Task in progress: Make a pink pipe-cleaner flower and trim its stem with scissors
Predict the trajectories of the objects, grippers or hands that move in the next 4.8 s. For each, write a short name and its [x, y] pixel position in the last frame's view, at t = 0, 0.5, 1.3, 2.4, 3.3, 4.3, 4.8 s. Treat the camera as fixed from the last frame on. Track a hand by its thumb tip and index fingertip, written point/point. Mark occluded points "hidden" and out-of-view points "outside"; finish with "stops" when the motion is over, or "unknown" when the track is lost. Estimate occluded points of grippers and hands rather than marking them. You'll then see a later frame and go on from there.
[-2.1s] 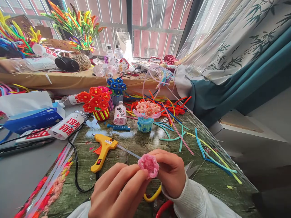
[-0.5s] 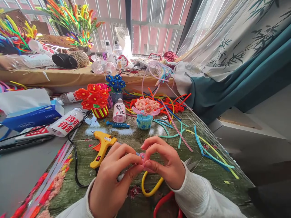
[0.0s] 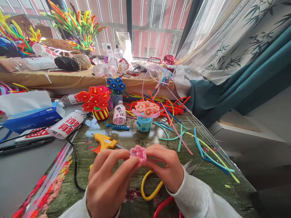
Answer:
pink pipe-cleaner flower: [138, 154] [149, 159] [147, 162] [145, 167] [145, 164] [147, 154] [149, 155]
left hand: [132, 161]/[140, 161] [139, 170]/[139, 164] [133, 171]/[148, 171] [143, 158]/[141, 165] [145, 156]/[139, 162] [135, 148]/[138, 151] [152, 163]/[148, 158]
right hand: [141, 164]/[139, 159] [149, 161]/[146, 159] [146, 172]/[145, 170] [145, 171]/[142, 172] [145, 169]/[142, 167] [146, 162]/[144, 160] [145, 165]/[148, 165]

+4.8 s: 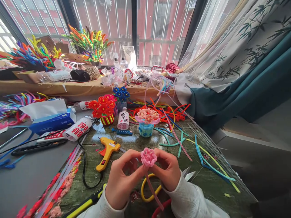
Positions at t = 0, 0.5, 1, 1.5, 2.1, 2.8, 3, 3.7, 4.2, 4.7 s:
pink pipe-cleaner flower: [148, 157] [145, 154] [144, 154] [142, 157] [138, 154] [132, 144] [140, 146] [135, 146] [135, 146] [138, 151]
left hand: [150, 164]/[148, 160] [144, 158]/[146, 159] [150, 163]/[147, 160] [143, 162]/[144, 162] [139, 160]/[138, 153] [136, 150]/[133, 146] [141, 153]/[141, 151] [137, 153]/[137, 149] [135, 154]/[135, 151] [135, 154]/[135, 148]
right hand: [144, 166]/[148, 167] [138, 171]/[138, 167] [138, 174]/[149, 184] [135, 175]/[147, 184] [134, 184]/[143, 187] [136, 186]/[137, 180] [142, 163]/[138, 156] [132, 155]/[129, 161] [132, 154]/[128, 158] [134, 152]/[130, 153]

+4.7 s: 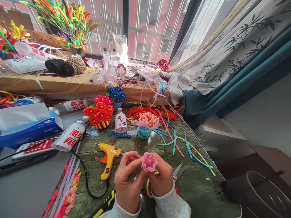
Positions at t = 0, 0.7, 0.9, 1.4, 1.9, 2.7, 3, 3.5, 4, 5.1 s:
pink pipe-cleaner flower: [149, 162] [147, 177] [171, 161] [162, 144] [169, 141] [163, 150] [168, 150] [175, 151] [173, 152] [162, 131]
blue lighter: [122, 134] [122, 134] [122, 134] [122, 134] [128, 139] [141, 149] [151, 134] [143, 138] [135, 142] [153, 143]
blue basket of peach pipe-cleaner flowers: [146, 125] [146, 125] [146, 125] [146, 125] [146, 125] [146, 125] [146, 125] [144, 124] [131, 133] [132, 135]
left hand: [147, 165]/[147, 160] [152, 184]/[152, 181] [138, 186]/[141, 180] [124, 148]/[123, 144] unknown
right hand: [144, 162]/[140, 163] [149, 180]/[143, 177] [174, 171]/[169, 169] [170, 157]/[169, 154] [174, 160]/[170, 150] [169, 144]/[165, 145] [176, 145]/[172, 146] [183, 145]/[177, 146] [180, 146]/[174, 147] [172, 122]/[167, 127]

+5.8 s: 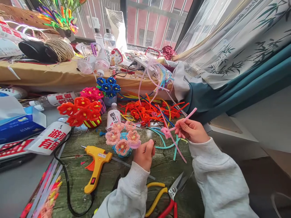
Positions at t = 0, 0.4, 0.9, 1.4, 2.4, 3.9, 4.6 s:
pink pipe-cleaner flower: [166, 133] [165, 136] [164, 139] [161, 138] [174, 128] [149, 187] outside
blue lighter: [153, 145] [154, 146] [154, 142] [153, 145] [154, 151] [146, 151] [146, 151]
left hand: [152, 139]/[153, 155] [153, 140]/[154, 155] [152, 140]/[154, 154] [153, 140]/[154, 155] [160, 147]/[157, 158] unknown
right hand: [179, 121]/[176, 126] [177, 124]/[175, 130] [175, 125]/[173, 132] [173, 125]/[171, 132] [185, 126]/[182, 129] unknown

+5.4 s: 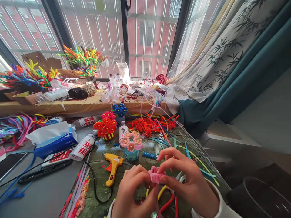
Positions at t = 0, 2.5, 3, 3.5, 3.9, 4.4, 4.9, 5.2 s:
pink pipe-cleaner flower: [156, 176] [157, 161] [159, 162] [158, 162] [149, 174] [147, 178] [133, 159] [133, 157]
right hand: [160, 176]/[158, 177] [172, 135]/[172, 137] [159, 165]/[164, 171] [152, 175]/[155, 183] [149, 187]/[145, 190] [144, 185]/[142, 189] [144, 194]/[140, 208] [147, 196]/[142, 200]

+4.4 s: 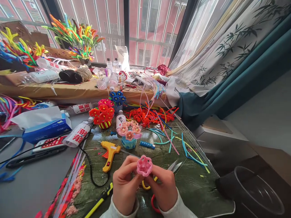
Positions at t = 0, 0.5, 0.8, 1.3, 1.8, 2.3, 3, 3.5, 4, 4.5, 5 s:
pink pipe-cleaner flower: [145, 166] [131, 148] [130, 146] [138, 149] [138, 152] [136, 153] [139, 155] [161, 179] [176, 190] [191, 185] [196, 178]
scissors with yellow and red handles: [154, 188] [154, 188] [154, 188] [154, 188] [154, 188] [154, 188] [154, 188] [154, 188] [154, 188] [165, 177] [156, 189]
left hand: [147, 172]/[146, 168] [136, 153]/[133, 152] [136, 152]/[133, 151] [143, 157]/[141, 156] [142, 159]/[140, 161] [140, 160]/[138, 162] [143, 161]/[144, 162] [155, 182]/[157, 184] [159, 176]/[161, 175] [156, 188]/[156, 175] [161, 204]/[159, 201]
right hand: [142, 173]/[139, 177] [141, 181]/[136, 193] [144, 183]/[138, 186] [136, 163]/[137, 166] [139, 177]/[141, 184] [144, 187]/[142, 196] [146, 193]/[140, 196] [155, 183]/[152, 177] [169, 189]/[168, 192] [194, 175]/[185, 177] [201, 168]/[188, 167]

